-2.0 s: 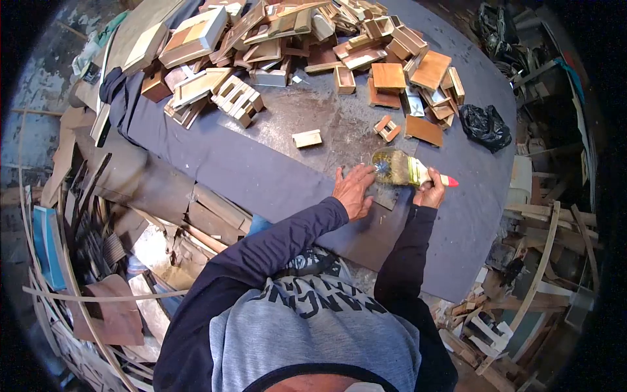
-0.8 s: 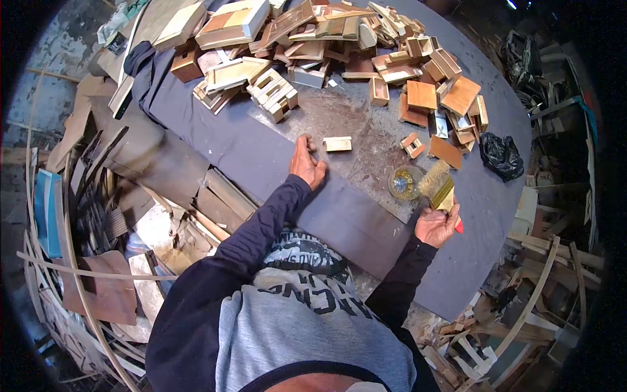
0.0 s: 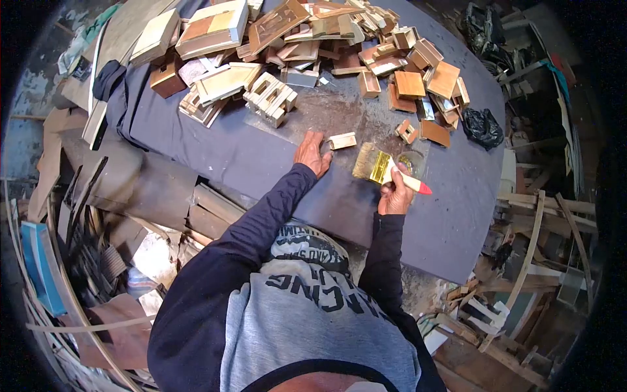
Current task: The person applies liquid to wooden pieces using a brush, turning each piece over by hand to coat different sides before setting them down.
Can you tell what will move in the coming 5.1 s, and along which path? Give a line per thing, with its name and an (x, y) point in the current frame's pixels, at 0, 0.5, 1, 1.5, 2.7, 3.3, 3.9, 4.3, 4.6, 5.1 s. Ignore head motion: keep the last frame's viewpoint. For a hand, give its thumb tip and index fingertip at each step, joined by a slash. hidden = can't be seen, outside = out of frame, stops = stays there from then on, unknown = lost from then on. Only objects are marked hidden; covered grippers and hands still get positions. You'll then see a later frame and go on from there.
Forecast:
paintbrush with red-tipped handle: (385, 170) (367, 155) (360, 147) (365, 143) (355, 143) (375, 143) (363, 148) (358, 156) (378, 154) (370, 148)
right hand: (396, 168)/(399, 164) (371, 150)/(381, 147) (362, 143)/(369, 140) (368, 138)/(373, 136) (354, 143)/(360, 137) (373, 141)/(380, 137) (363, 153)/(366, 147) (357, 162)/(362, 157) (375, 154)/(381, 151) (371, 152)/(375, 147)

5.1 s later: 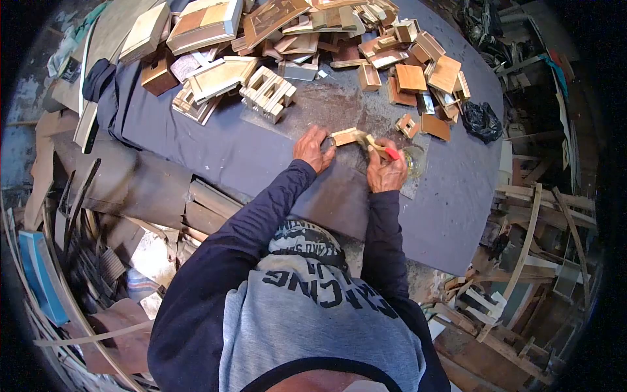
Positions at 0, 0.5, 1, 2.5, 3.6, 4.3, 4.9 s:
paintbrush with red-tipped handle: (373, 145) (372, 143) (356, 140) (391, 143) (369, 137) (380, 138) (382, 140)
left hand: (331, 147)/(324, 133) (331, 147)/(323, 134) (331, 147)/(323, 134) (350, 146)/(344, 129) (338, 148)/(335, 132) stops
right hand: (373, 149)/(378, 144) (370, 146)/(376, 141) (357, 141)/(363, 137) (391, 144)/(396, 141) (373, 143)/(376, 133) (380, 144)/(385, 136) (384, 137)/(388, 134)

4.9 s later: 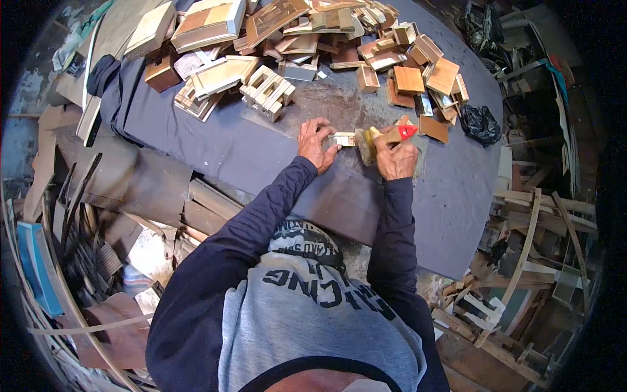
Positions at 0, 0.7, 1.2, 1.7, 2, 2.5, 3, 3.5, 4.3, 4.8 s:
paintbrush with red-tipped handle: (378, 138) (362, 136) (359, 134) (369, 137) (374, 138) (382, 143) (364, 133) (366, 134) (359, 141) (381, 135)
right hand: (380, 135)/(384, 132) (363, 131)/(369, 129) (359, 137)/(368, 129) (369, 140)/(375, 134) (376, 142)/(382, 136) (382, 145)/(388, 140) (365, 135)/(372, 130) (366, 131)/(372, 128) (362, 143)/(365, 138) (381, 133)/(384, 129)

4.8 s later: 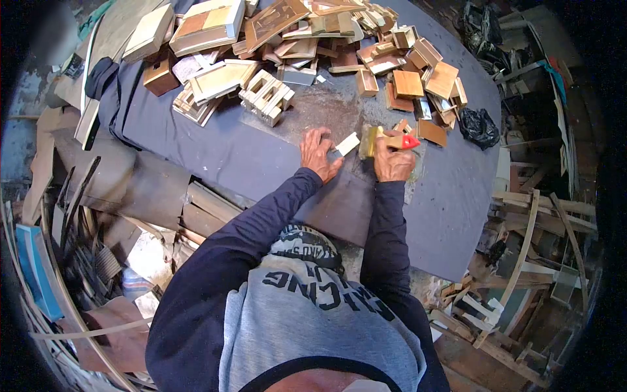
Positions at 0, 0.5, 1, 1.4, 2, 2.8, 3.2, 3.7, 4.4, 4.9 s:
paintbrush with red-tipped handle: (380, 141) (395, 153) (417, 169) (436, 178) (430, 170) (416, 165) (418, 166) (425, 179) (438, 195) (420, 178)
left hand: (337, 159)/(331, 147) (335, 161)/(331, 150) (336, 158)/(328, 157) (331, 158)/(330, 130) (384, 192)/(396, 166) (394, 180)/(393, 144) (394, 179)/(394, 144) (393, 180)/(394, 145) (392, 181)/(394, 144) (341, 156)/(335, 112)
right hand: (380, 138)/(383, 135) (404, 149)/(405, 149) (429, 166)/(429, 168) (450, 179)/(447, 180) (437, 166)/(438, 168) (420, 162)/(424, 167) (420, 162)/(424, 167) (435, 181)/(437, 181) (448, 206)/(443, 198) (437, 181)/(431, 172)

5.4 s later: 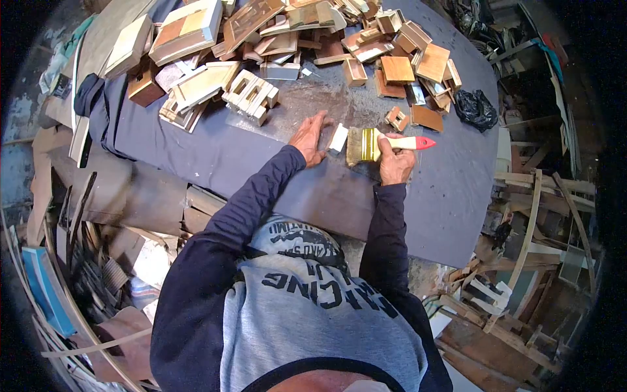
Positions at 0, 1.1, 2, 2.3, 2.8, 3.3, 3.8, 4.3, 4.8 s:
paintbrush with red-tipped handle: (377, 144) (359, 135) (353, 150) (367, 142) (367, 147) (367, 145) (363, 137) (372, 133) (364, 157)
right hand: (383, 136)/(388, 135) (358, 137)/(365, 130) (354, 156)/(355, 147) (370, 137)/(374, 134) (367, 140)/(374, 139) (367, 138)/(373, 138) (362, 131)/(369, 128) (370, 133)/(376, 128) (362, 157)/(366, 152)

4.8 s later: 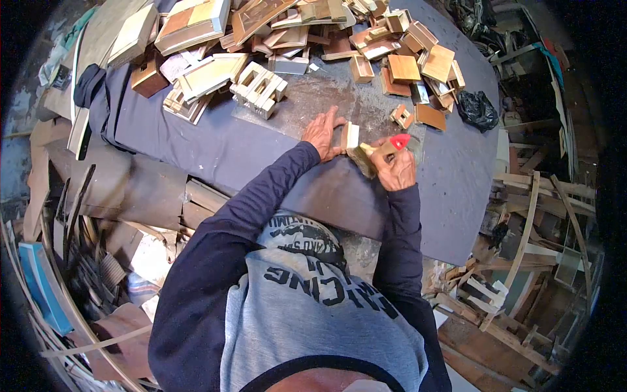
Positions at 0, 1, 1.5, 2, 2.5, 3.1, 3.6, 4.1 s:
paintbrush with red-tipped handle: (373, 153) (389, 153) (383, 132) (384, 124) (382, 111) (384, 123) (384, 139) (381, 130)
small pale wooden piece: (350, 136) (353, 134) (357, 125) (357, 121) stops
left hand: (339, 149)/(340, 114) (349, 148)/(336, 104) (352, 129)/(337, 106) (350, 132)/(343, 91) stops
right hand: (372, 153)/(375, 147) (387, 154)/(392, 149) (382, 132)/(388, 129) (386, 121)/(390, 118) (383, 101)/(388, 103) (382, 113)/(387, 115) (383, 131)/(387, 133) (381, 124)/(386, 123)

